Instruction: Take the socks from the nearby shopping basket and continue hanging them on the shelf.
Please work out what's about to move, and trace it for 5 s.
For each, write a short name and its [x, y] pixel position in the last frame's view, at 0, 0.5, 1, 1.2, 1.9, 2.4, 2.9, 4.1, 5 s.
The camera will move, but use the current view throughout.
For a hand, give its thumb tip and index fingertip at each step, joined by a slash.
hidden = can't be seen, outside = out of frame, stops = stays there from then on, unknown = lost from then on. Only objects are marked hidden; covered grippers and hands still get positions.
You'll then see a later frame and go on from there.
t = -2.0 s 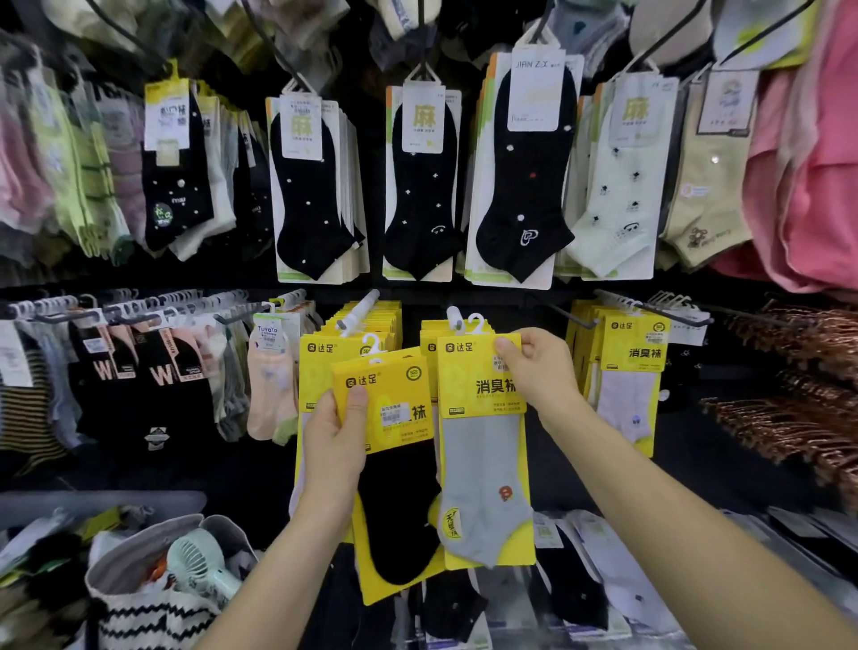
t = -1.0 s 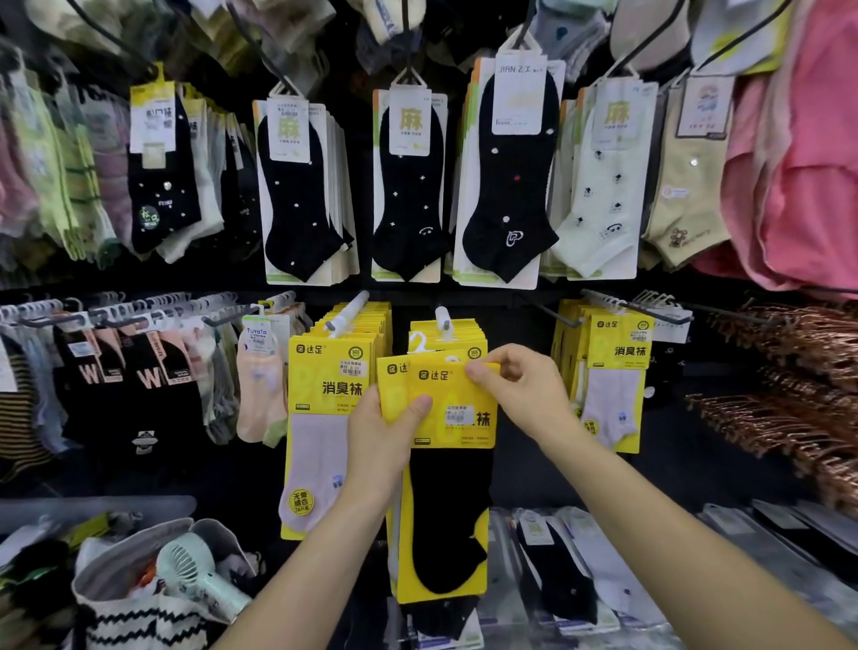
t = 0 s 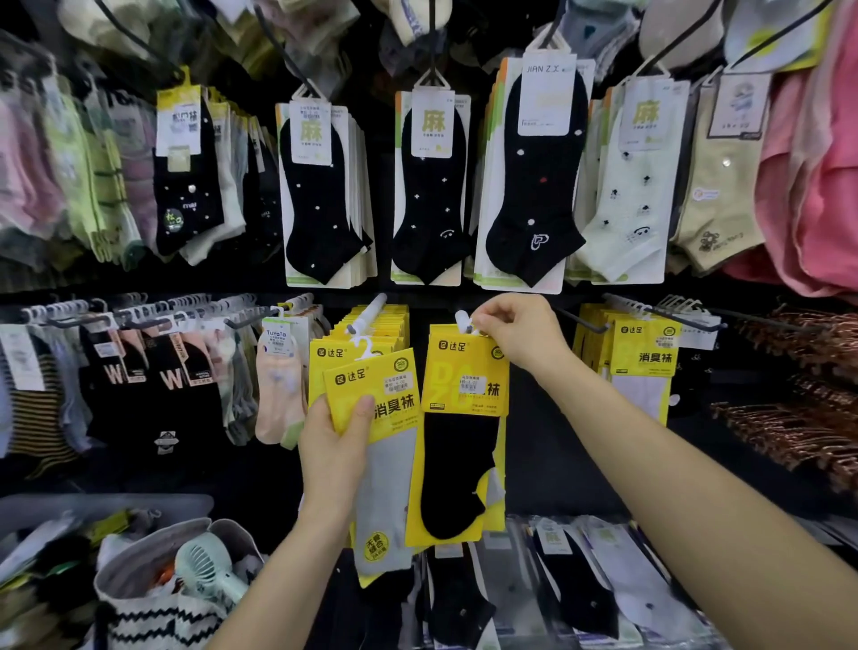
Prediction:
grey socks on yellow card: [379, 466] [402, 480] [471, 458] [463, 440] [462, 447] [459, 427] [458, 432] [449, 400] [449, 400]
left hand: [365, 394]/[363, 381] [395, 396]/[392, 389] [458, 383]/[440, 363] [455, 376]/[438, 353] [459, 369]/[456, 343] [454, 358]/[451, 336] [431, 317]/[451, 323] outside outside
right hand: [473, 314]/[469, 320] [486, 316]/[479, 318] [486, 332]/[485, 327] [477, 325]/[476, 324] [470, 379]/[481, 349] [474, 350]/[474, 337] [501, 328]/[479, 331] outside outside

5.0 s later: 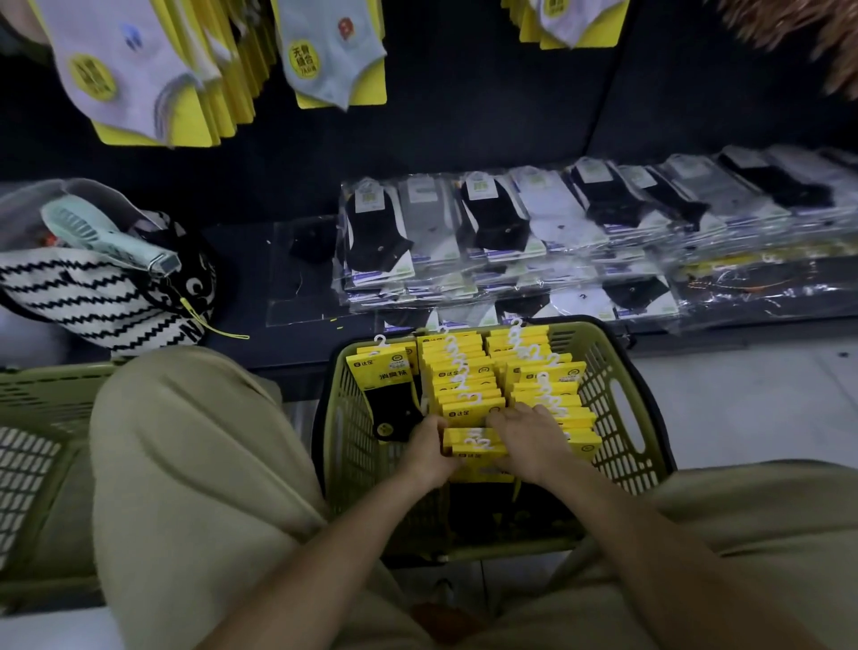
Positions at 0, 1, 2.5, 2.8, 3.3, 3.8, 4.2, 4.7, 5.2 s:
black socks on yellow card: [477, 476] [353, 87] outside hidden hidden hidden hidden hidden hidden
left hand: [463, 454]/[450, 423] outside outside outside outside outside outside outside outside
right hand: [482, 459]/[485, 413] outside outside outside outside outside outside outside outside

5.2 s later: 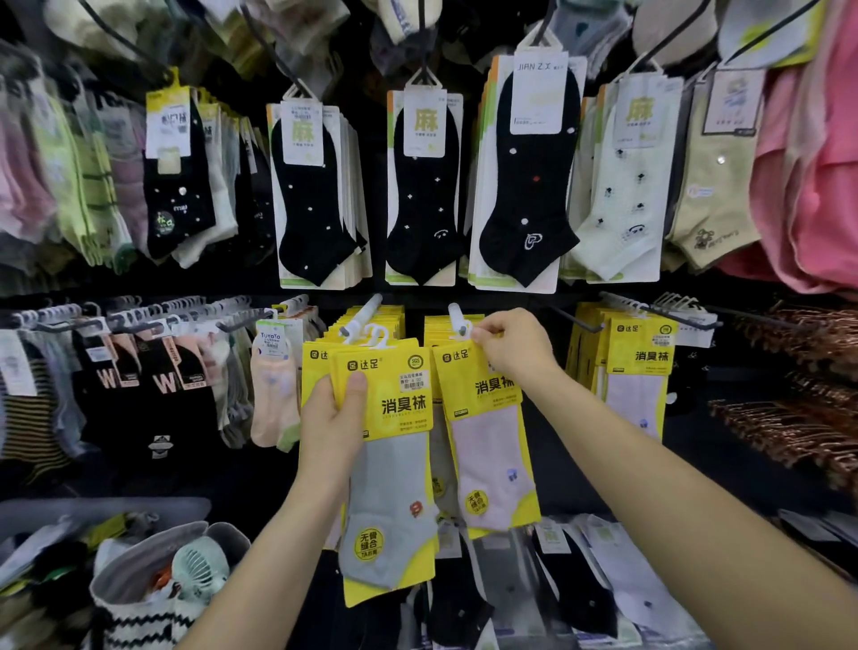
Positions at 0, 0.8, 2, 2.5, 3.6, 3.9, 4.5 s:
grey socks on yellow card: [387, 472] [457, 470] [445, 360] hidden hidden hidden hidden
lilac socks on yellow card: hidden [409, 371] [469, 477] [461, 437] [459, 423] [454, 455] [454, 455]
left hand: [354, 369]/[367, 373] [410, 366]/[425, 382] [455, 382]/[459, 385] [435, 384]/[422, 372] [455, 365]/[447, 346] [461, 481]/[430, 448] outside
right hand: [472, 327]/[466, 337] [484, 354]/[490, 358] [483, 341]/[483, 353] [462, 321]/[464, 329] [478, 344]/[486, 331] [502, 485]/[514, 448] outside

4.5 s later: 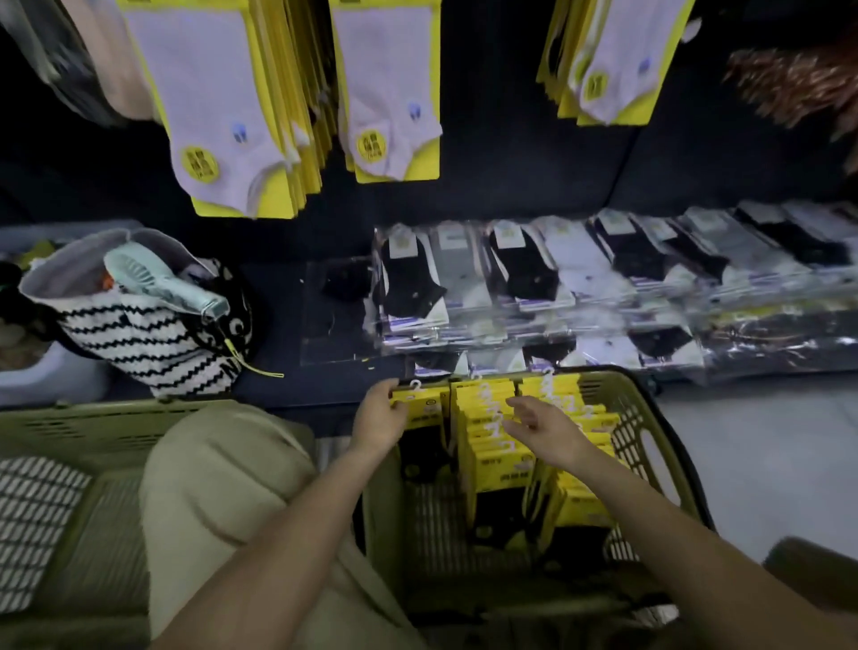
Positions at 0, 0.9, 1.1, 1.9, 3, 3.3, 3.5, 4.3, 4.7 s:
black socks on yellow card: [422, 429] [425, 433] [432, 467] [502, 500] [496, 457] [481, 373] [479, 319] [419, 135] [420, 95]
black socks on yellow card: hidden hidden hidden hidden hidden hidden hidden [335, 62] [314, 97]
left hand: [401, 402]/[397, 380] [405, 421]/[400, 409] [423, 440]/[419, 420] [489, 475]/[473, 442] [500, 400]/[486, 362] [492, 294]/[470, 263] [475, 229]/[457, 194] [399, 16]/outside outside
right hand: [502, 423]/[505, 401] [504, 442]/[504, 413] [510, 456]/[502, 422] [516, 470]/[516, 423] [524, 405]/[529, 367] [506, 300]/[520, 260] [484, 228]/[519, 209] outside outside

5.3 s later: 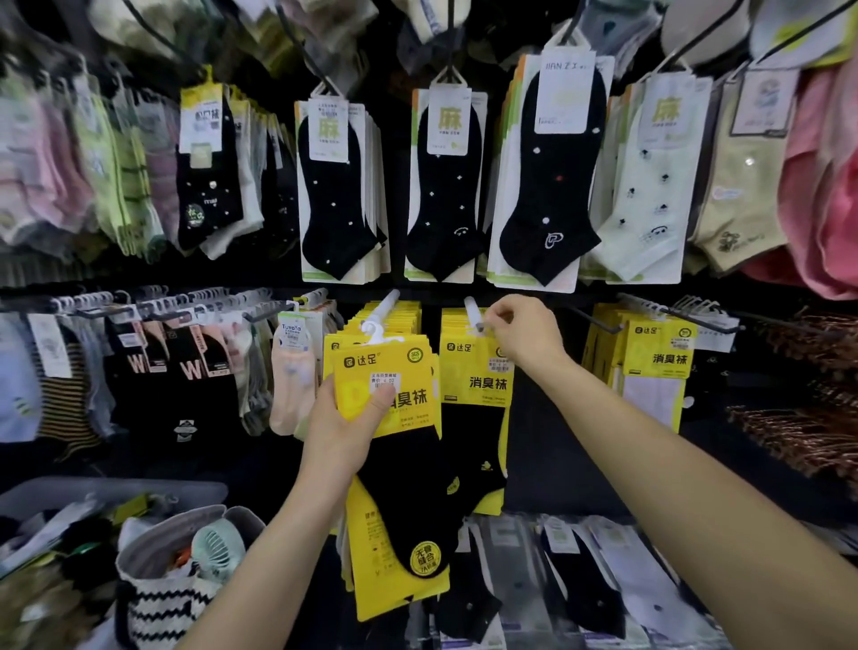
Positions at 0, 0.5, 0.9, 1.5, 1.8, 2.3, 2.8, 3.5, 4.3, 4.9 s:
black socks on yellow card: [395, 469] [488, 480] [514, 450] [475, 423] [476, 426] [498, 429] hidden hidden hidden hidden
black socks on yellow card: hidden [422, 379] [423, 479] [408, 497] [417, 499] [442, 497] [512, 480] [482, 427] hidden hidden
white socks on yellow card: hidden hidden hidden hidden hidden hidden [435, 484] [415, 472] [495, 478] [489, 446]
cream socks on yellow card: hidden hidden hidden hidden hidden hidden hidden hidden [441, 491] [428, 470]
left hand: [392, 383]/[375, 357] [452, 381]/[445, 372] [398, 376]/[397, 368] [382, 393]/[383, 380] [391, 397]/[389, 383] [426, 396]/[425, 386] [405, 384]/[410, 374] [384, 382]/[390, 373] [456, 390]/[452, 376] [420, 387]/[426, 374]
right hand: [490, 309]/[487, 317] [486, 375]/[506, 380] [524, 359]/[529, 357] [494, 411]/[500, 402] [489, 430]/[488, 426] [499, 391]/[504, 391] [513, 358]/[517, 359] [496, 344]/[510, 347] [507, 371]/[525, 379] [509, 319]/[506, 326]

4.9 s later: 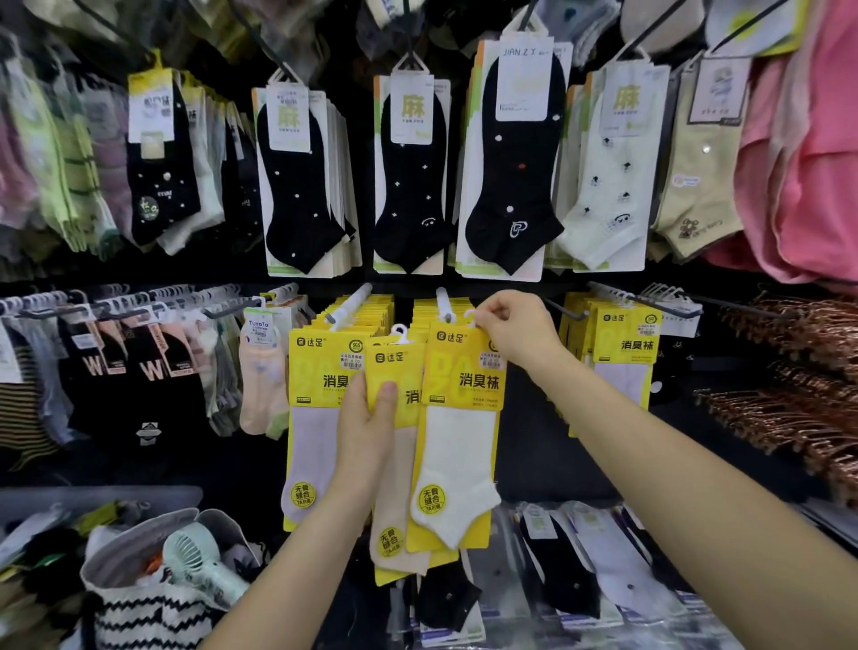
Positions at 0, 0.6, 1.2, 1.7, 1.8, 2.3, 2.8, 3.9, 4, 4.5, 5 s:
white socks on yellow card: [459, 436] [443, 424] hidden hidden hidden hidden hidden hidden hidden hidden hidden
cream socks on yellow card: [397, 462] [362, 464] [456, 451] [447, 436] [449, 431] hidden hidden hidden hidden hidden hidden
grey socks on yellow card: hidden hidden [382, 457] [353, 460] [367, 463] [438, 461] [442, 425] [449, 408] [447, 410] [445, 410] [445, 402]
left hand: [387, 380]/[394, 367] [339, 377]/[342, 365] [362, 381]/[374, 376] [325, 383]/[341, 376] [342, 386]/[355, 383] [434, 390]/[438, 392] [433, 359]/[399, 338] [436, 357]/[439, 341] [437, 370]/[439, 355] [437, 373]/[435, 362] [481, 604]/[449, 555]
right hand: [477, 309]/[474, 316] [454, 298]/[458, 308] [481, 336]/[479, 340] [463, 334]/[465, 337] [468, 333]/[471, 332] [451, 334]/[453, 348] [446, 307]/[446, 319] [454, 356]/[454, 342] [451, 372]/[453, 356] [442, 396]/[454, 367] [562, 645]/[562, 587]

